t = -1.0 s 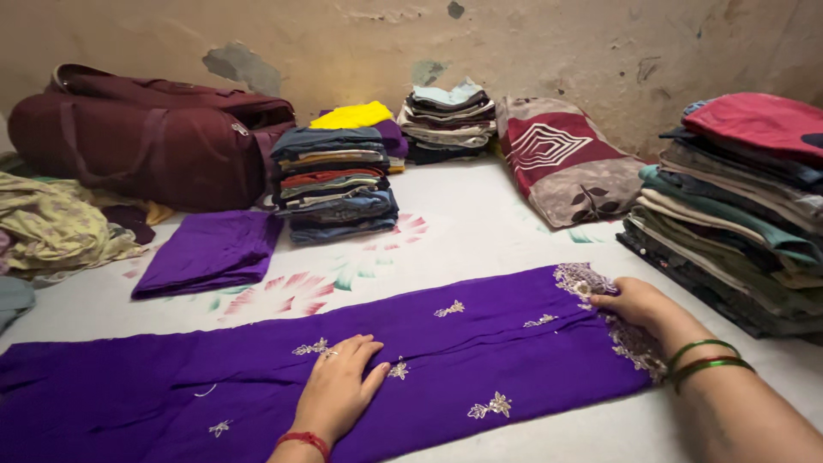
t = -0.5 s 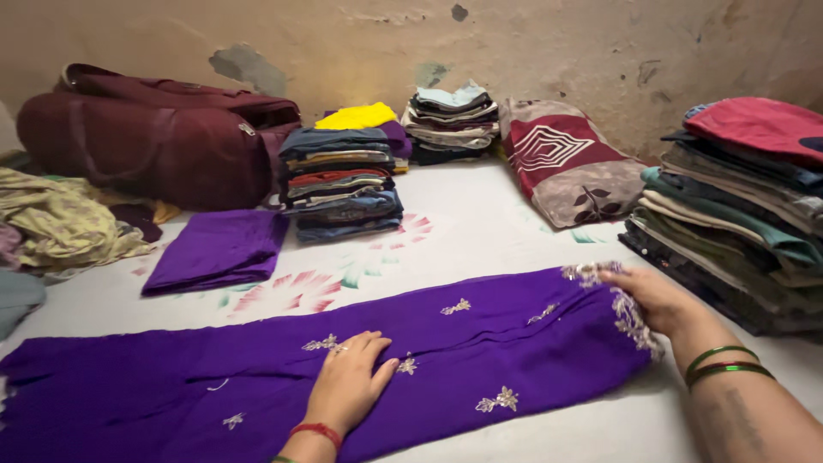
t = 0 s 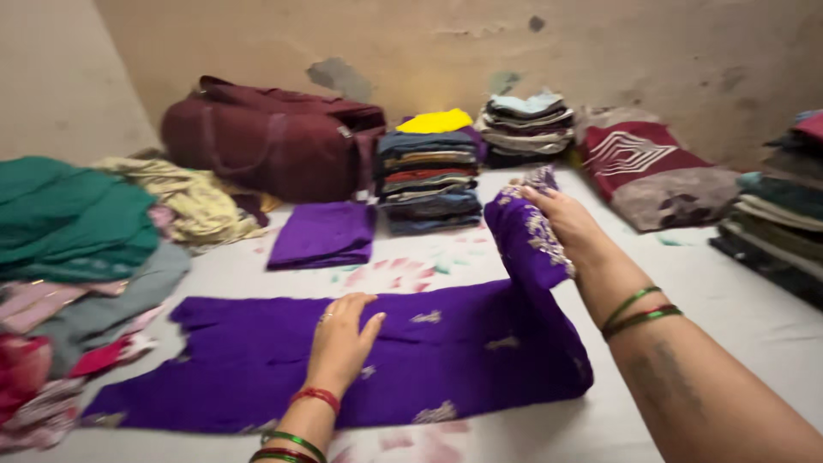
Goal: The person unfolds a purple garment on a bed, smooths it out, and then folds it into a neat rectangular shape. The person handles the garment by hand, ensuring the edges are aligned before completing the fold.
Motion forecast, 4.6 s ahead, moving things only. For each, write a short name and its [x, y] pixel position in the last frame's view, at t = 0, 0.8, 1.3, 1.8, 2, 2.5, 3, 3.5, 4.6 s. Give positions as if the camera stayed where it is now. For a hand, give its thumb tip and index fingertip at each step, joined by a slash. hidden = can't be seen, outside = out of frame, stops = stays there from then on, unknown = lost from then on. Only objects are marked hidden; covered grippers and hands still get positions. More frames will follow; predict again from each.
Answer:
purple embroidered garment: [405, 358] [309, 352] [334, 337] [332, 335] [326, 332] [317, 332] [295, 350] [277, 351] [390, 356]
left hand: [381, 316]/[372, 298] [150, 364]/[136, 359] [131, 373]/[113, 350] [131, 369]/[124, 343] [126, 364]/[127, 347] [113, 364]/[120, 353] [147, 358]/[139, 349] [408, 403]/[413, 359] [538, 417]/[542, 369]
right hand: [526, 190]/[513, 189] [253, 233]/[250, 233] [215, 291]/[214, 291] [199, 286]/[202, 286] [198, 305]/[202, 307] [163, 308]/[188, 310] [409, 279]/[421, 270] [466, 317]/[463, 318] [519, 293]/[519, 294]

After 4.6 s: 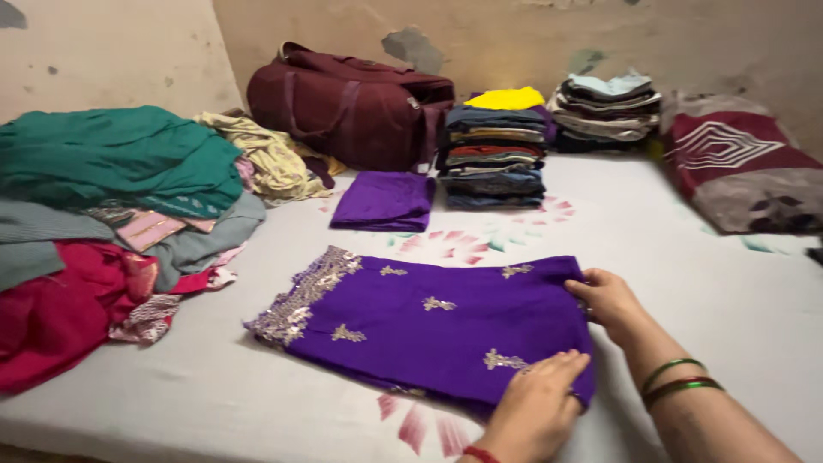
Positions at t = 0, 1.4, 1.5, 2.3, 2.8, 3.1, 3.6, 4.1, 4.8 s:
purple embroidered garment: [431, 324] [514, 361] [517, 366] [516, 369] [522, 346] [476, 332] [433, 336] stops
left hand: [571, 400]/[582, 356] [469, 340]/[448, 304] [481, 334]/[457, 299] [571, 304]/[530, 284] [503, 268]/[508, 272] [437, 261]/[458, 264] [372, 269]/[389, 286] [374, 311]/[372, 296] [371, 311]/[365, 299]
right hand: [568, 283]/[568, 285] [681, 330]/[709, 322] [691, 350]/[726, 352] [669, 366]/[678, 365] [626, 273]/[638, 253] [547, 234]/[546, 223] [438, 266]/[448, 257] [425, 348]/[434, 309] [503, 309]/[501, 325]

